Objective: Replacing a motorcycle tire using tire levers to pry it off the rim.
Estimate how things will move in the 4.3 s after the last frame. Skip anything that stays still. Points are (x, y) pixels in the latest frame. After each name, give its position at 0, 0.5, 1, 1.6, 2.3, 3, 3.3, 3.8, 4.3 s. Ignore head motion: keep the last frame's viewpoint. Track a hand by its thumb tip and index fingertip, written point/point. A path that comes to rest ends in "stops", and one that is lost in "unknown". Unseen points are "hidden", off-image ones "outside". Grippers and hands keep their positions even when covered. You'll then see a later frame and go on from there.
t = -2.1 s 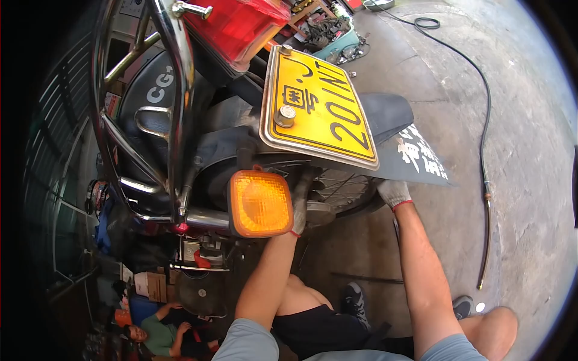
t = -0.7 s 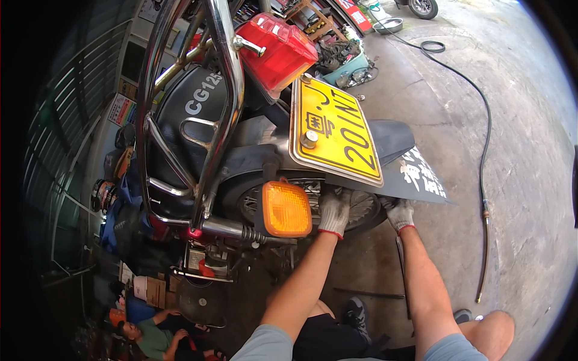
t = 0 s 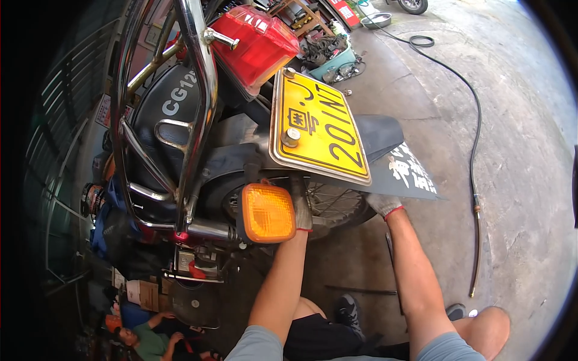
long flat steel tire lever: (394, 269) (394, 269) (394, 269) (394, 269) (394, 269) (394, 269) (394, 269) (394, 269) (382, 279)
spoked motorcycle wheel with black tire: (294, 199) (289, 201) (285, 201) (290, 200) (287, 200) (295, 199) (292, 204) (289, 202) (279, 202)
left hand: (284, 179)/(284, 172) (301, 179)/(301, 176) (282, 201)/(270, 191) (296, 175)/(296, 174) (322, 190)/(314, 181) (299, 180)/(301, 174) (336, 188)/(325, 176) (285, 197)/(294, 186) (327, 189)/(337, 186)
right hand: (359, 183)/(360, 173) (360, 186)/(361, 179) (360, 191)/(368, 185) (364, 185)/(364, 177) (367, 190)/(370, 184) (358, 180)/(358, 175) (368, 186)/(371, 176) (382, 205)/(390, 193) (402, 266)/(410, 260)

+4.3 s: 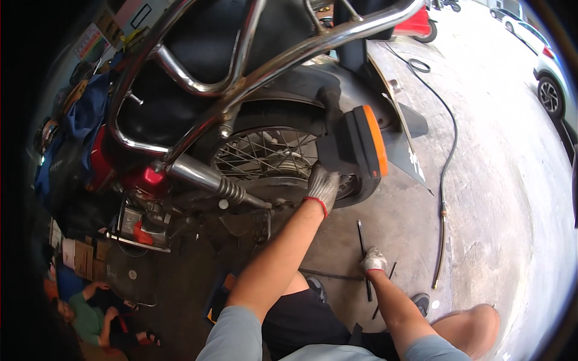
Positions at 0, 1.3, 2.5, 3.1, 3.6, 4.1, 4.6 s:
long flat steel tire lever: (365, 260) (340, 201) (320, 214) (338, 211) (353, 220) (377, 223) (412, 190)
left hand: (340, 157)/(345, 158) (306, 134)/(300, 123) (354, 171)/(336, 161) (356, 161)/(345, 153) (339, 153)/(334, 143) (356, 151)/(350, 143) (332, 149)/(341, 147)
right hand: (366, 255)/(373, 251) (338, 193)/(332, 196) (333, 190)/(324, 184) (323, 222)/(315, 231) (341, 232)/(340, 248) (371, 230)/(376, 252) (415, 209)/(422, 216)

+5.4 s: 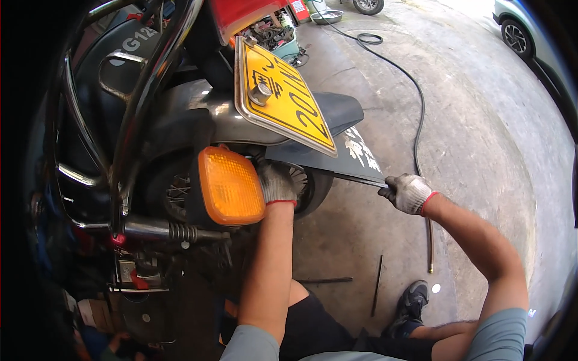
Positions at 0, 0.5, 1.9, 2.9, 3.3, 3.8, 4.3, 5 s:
long flat steel tire lever: (361, 180) (316, 211) (289, 188) (299, 236) (329, 243) (361, 188) (353, 187) (335, 211)
left hand: (260, 144)/(278, 132) (231, 163)/(236, 140) (221, 191)/(226, 170) (242, 161)/(248, 145) (255, 162)/(260, 151) (259, 163)/(257, 151) (275, 156)/(263, 143) (273, 156)/(271, 156)
right hand: (381, 192)/(391, 189) (323, 224)/(327, 223) (287, 190)/(284, 187) (302, 256)/(304, 272) (344, 253)/(353, 277) (394, 203)/(404, 204) (390, 198)/(395, 200) (341, 232)/(347, 235)

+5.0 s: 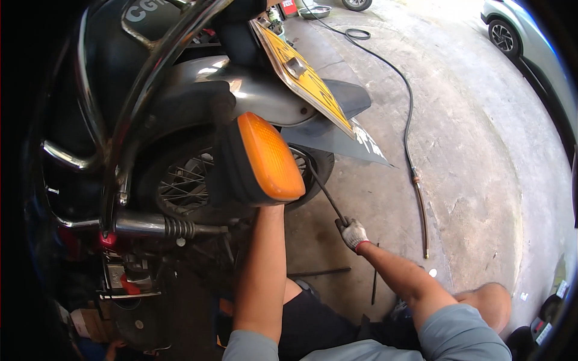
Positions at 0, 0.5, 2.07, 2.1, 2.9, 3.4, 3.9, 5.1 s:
long flat steel tire lever: (331, 201) (332, 242) (331, 235) stops
spoked motorcycle wheel with black tire: (235, 178) (230, 184) (221, 178) (220, 181) (236, 176) (233, 179) (230, 182) (225, 186)
left hand: (271, 145)/(267, 146) (259, 164)/(251, 160) (224, 147)/(212, 143) (232, 150)/(220, 147) (229, 156)/(213, 152) (231, 152)/(218, 153) (254, 164)/(245, 159) (269, 156)/(256, 148)
right hand: (336, 222)/(341, 226) (345, 246)/(351, 241) (289, 153)/(286, 138) (292, 156)/(290, 143) (302, 157)/(301, 151) (304, 155)/(300, 148) (315, 172)/(326, 161) (311, 168)/(315, 156)

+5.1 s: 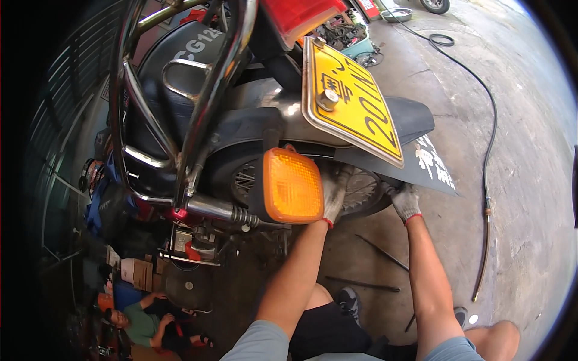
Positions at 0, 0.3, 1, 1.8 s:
left hand: (344, 164)/(334, 154) (314, 167)/(301, 151) (291, 160)/(290, 150) (304, 172)/(308, 159)
right hand: (387, 181)/(394, 169) (369, 168)/(375, 150) (379, 169)/(383, 159) (384, 165)/(385, 155)

